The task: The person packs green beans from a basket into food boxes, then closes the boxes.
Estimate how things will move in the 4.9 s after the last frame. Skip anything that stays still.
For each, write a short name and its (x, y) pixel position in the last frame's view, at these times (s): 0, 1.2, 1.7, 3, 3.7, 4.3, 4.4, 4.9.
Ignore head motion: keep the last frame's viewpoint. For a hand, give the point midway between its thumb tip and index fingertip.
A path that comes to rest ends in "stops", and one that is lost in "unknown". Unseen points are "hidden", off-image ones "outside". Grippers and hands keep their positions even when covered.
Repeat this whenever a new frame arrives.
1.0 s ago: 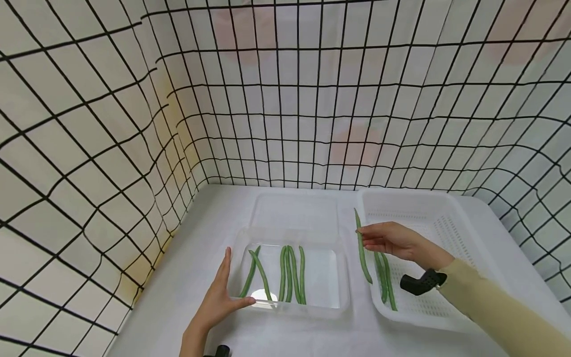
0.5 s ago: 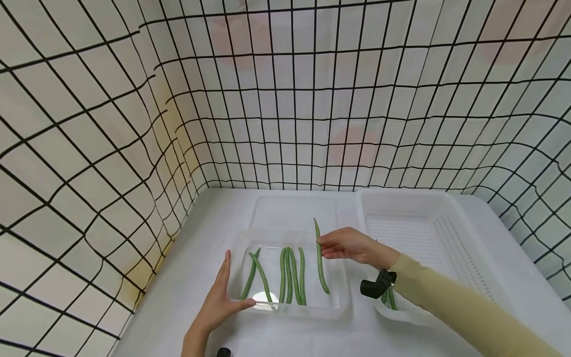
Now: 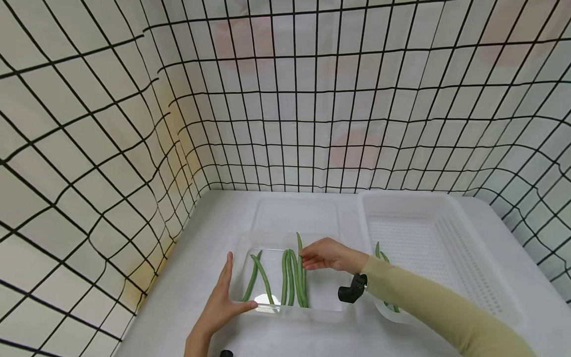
green bean: (302, 269) (292, 278) stops
green bean: (386, 259) (386, 259) (386, 259) (390, 279) (396, 266) (378, 242) (371, 244) (330, 251)
right hand: (304, 255) (326, 239) (378, 231) (393, 269) (399, 250) (379, 227) (371, 226) (330, 233)

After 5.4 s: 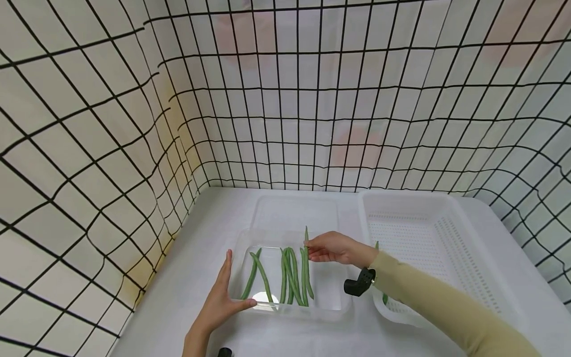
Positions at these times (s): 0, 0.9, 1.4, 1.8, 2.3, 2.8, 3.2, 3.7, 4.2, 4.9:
green bean: (307, 264) (297, 271) stops
green bean: (377, 247) (377, 247) (377, 247) (377, 247) (377, 247) (375, 264) (380, 265) (388, 253) (378, 233) (322, 244)
right hand: (309, 247) (326, 242) (381, 240) (394, 263) (389, 267) (384, 270) (386, 267) (391, 255) (380, 235) (325, 244)

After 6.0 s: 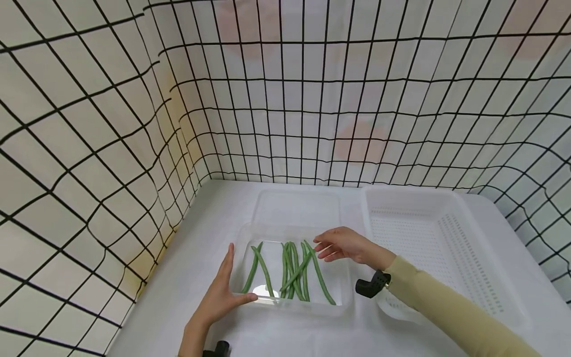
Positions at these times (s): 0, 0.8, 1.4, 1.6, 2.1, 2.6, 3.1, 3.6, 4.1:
translucent plastic food box lid: (296, 210) (296, 210) (299, 208) (297, 205) (295, 204) (290, 236) (294, 262) stops
left hand: (248, 270) (269, 214) (266, 204) (262, 202) (261, 199) (245, 241) (252, 269) stops
right hand: (320, 241) (334, 212) (338, 208) (338, 206) (340, 206) (336, 245) (337, 277) (342, 277) (351, 277)

